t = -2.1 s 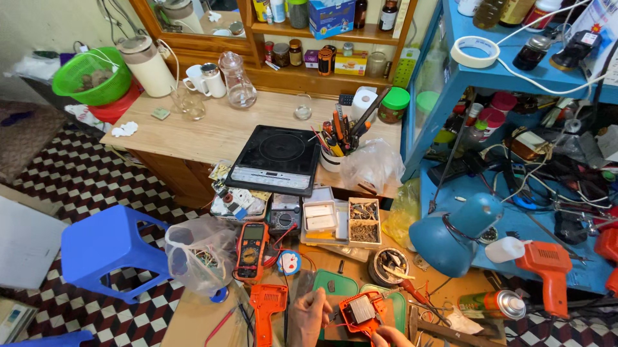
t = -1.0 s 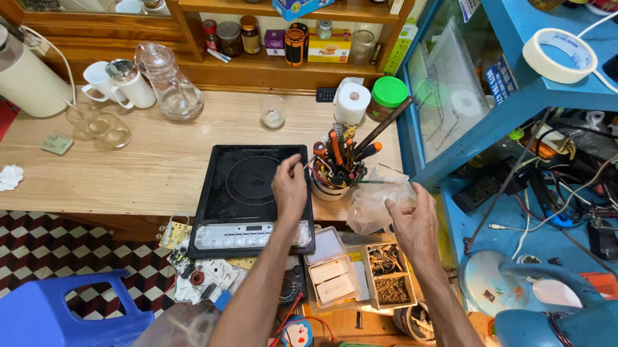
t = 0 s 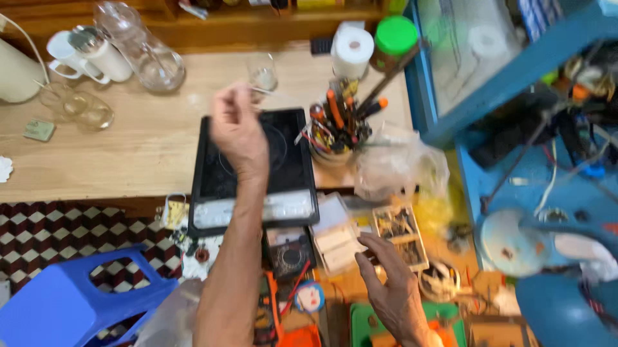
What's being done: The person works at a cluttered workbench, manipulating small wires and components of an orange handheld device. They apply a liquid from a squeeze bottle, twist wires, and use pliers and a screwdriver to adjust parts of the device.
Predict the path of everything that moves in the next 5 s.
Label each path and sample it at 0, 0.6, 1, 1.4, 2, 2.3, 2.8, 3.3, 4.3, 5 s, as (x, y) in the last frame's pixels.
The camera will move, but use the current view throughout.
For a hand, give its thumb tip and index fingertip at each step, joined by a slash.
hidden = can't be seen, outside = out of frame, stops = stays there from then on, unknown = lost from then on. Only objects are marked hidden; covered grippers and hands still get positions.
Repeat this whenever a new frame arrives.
white zip tie: (268, 93) outside outside outside outside outside outside outside outside outside
left hand: (242, 90)/(248, 90) outside outside outside outside outside outside outside outside outside
right hand: (356, 257)/(359, 239) outside outside outside outside outside outside outside outside outside

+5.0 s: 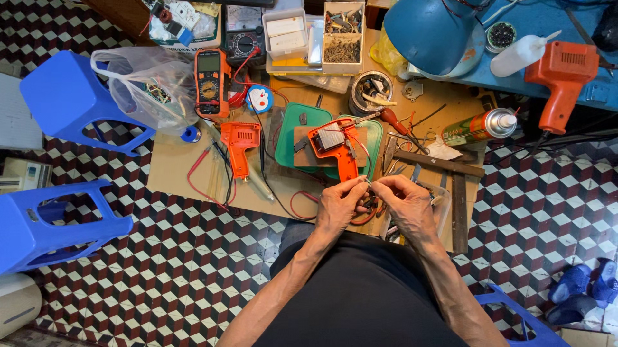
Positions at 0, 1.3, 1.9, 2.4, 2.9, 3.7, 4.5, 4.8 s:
white zip tie: (369, 182) (372, 183) (376, 184) (381, 181) (380, 179) (390, 184) (363, 181) (358, 169)
left hand: (365, 185)/(366, 177) (367, 194)/(369, 178) (372, 201)/(372, 190) (367, 182)/(373, 178) (374, 185)/(377, 181) (371, 193)/(365, 191) (356, 181)/(362, 182) (364, 188)/(370, 194)
right hand: (377, 187)/(375, 187) (374, 185)/(375, 175) (380, 186)/(380, 187) (391, 185)/(389, 180) (383, 185)/(380, 180) (416, 176)/(417, 179) (374, 181)/(368, 177) (363, 178)/(363, 176)

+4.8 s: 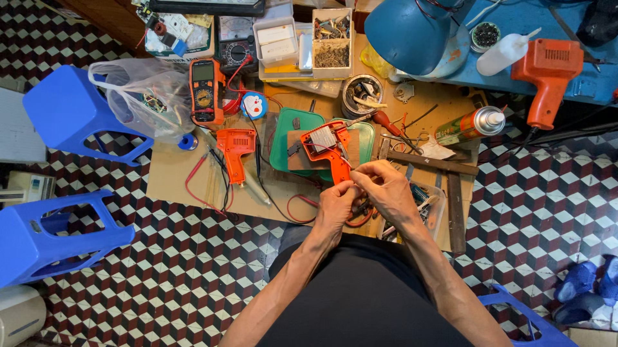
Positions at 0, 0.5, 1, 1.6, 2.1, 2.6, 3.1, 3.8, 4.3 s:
white zip tie: (351, 168) (364, 175) (370, 182) (361, 181) (357, 184) (357, 191) (333, 191) (325, 186) (330, 194)
black power cord with red and white leads: (350, 204) (353, 203) (348, 204) (350, 204) (347, 202) (353, 208) (327, 211) (315, 202) (316, 202)
left hand: (358, 187)/(365, 192) (350, 179)/(362, 184) (346, 178)/(356, 175) (352, 184)/(360, 173) (356, 193)/(353, 178) (357, 196)/(358, 191) (331, 197)/(333, 200) (324, 190)/(326, 190) (323, 196)/(320, 192)
right hand: (355, 175)/(356, 174) (367, 165)/(362, 163) (370, 174)/(365, 175) (368, 179)/(365, 183) (366, 184)/(365, 186) (363, 191)/(364, 190) (339, 197)/(341, 194) (331, 194)/(334, 193) (341, 196)/(344, 202)

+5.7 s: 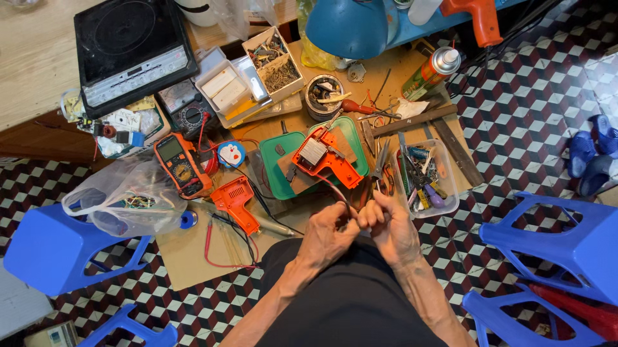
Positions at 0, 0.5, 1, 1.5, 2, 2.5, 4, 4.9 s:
white zip tie: (372, 207) (376, 215) (380, 215) (378, 222) (361, 162) (354, 188) (346, 191) (345, 196)
black power cord with red and white leads: (348, 216) (355, 218) (357, 220) (358, 222) (354, 215) (373, 207) (364, 200) (370, 198)
left hand: (354, 220)/(352, 217) (361, 227)/(351, 226) (360, 231)/(352, 232) (363, 232)/(350, 234) (340, 188)/(347, 190) (343, 183)/(343, 172) (354, 193)/(348, 196) (355, 193)/(356, 191)
right hand: (383, 193)/(387, 218) (386, 201)/(394, 226) (391, 203)/(397, 227) (394, 203)/(399, 229) (359, 201)/(352, 193) (370, 192)/(359, 202) (363, 196)/(360, 194) (361, 195)/(357, 183)

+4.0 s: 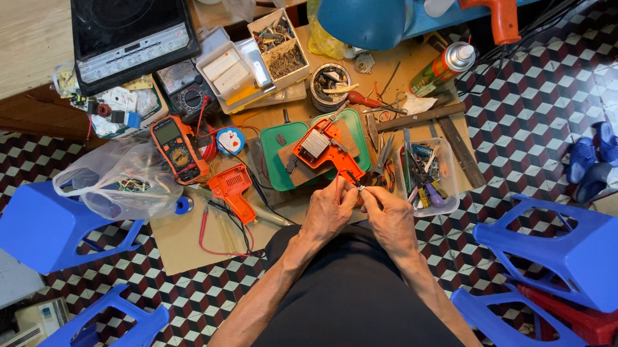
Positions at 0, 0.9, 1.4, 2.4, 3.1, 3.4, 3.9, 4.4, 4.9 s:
white zip tie: (348, 188) (346, 193) (349, 193) (331, 195) (324, 190) (322, 191) (328, 188) (334, 183) (337, 183)
left hand: (355, 190)/(349, 193) (357, 191)/(357, 189) (345, 189)/(345, 195) (357, 199)/(355, 195) (356, 181)/(357, 183) (356, 184)/(358, 186) (360, 181)/(362, 184) (365, 181)/(367, 182) (366, 180)/(368, 182)
right hand: (365, 194)/(361, 192) (363, 193)/(359, 180) (364, 197)/(360, 197) (365, 191)/(363, 192) (358, 187)/(357, 190) (361, 172)/(361, 169) (356, 168)/(350, 164) (356, 158)/(355, 152) (364, 164)/(364, 162)

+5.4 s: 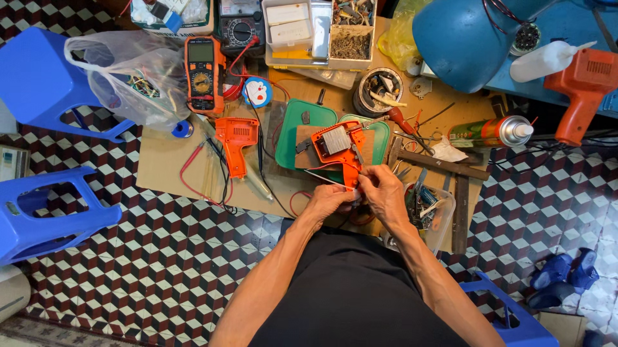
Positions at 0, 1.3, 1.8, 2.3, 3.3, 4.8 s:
white zip tie: (328, 180) (323, 186) (319, 183) (323, 188) (346, 215) (379, 205)
black power cord with red and white leads: (349, 214) (351, 210) (353, 214) (351, 217) (360, 229) (335, 218)
left hand: (355, 194)/(357, 196) (353, 186)/(352, 195) (346, 182)/(351, 190) (344, 194)/(349, 198) (350, 215)/(358, 209) (336, 226)/(335, 212)
right hand: (361, 177)/(364, 177) (358, 194)/(354, 195) (353, 190)/(353, 192) (354, 191)/(353, 191) (359, 227)/(367, 214) (384, 207)/(367, 198)

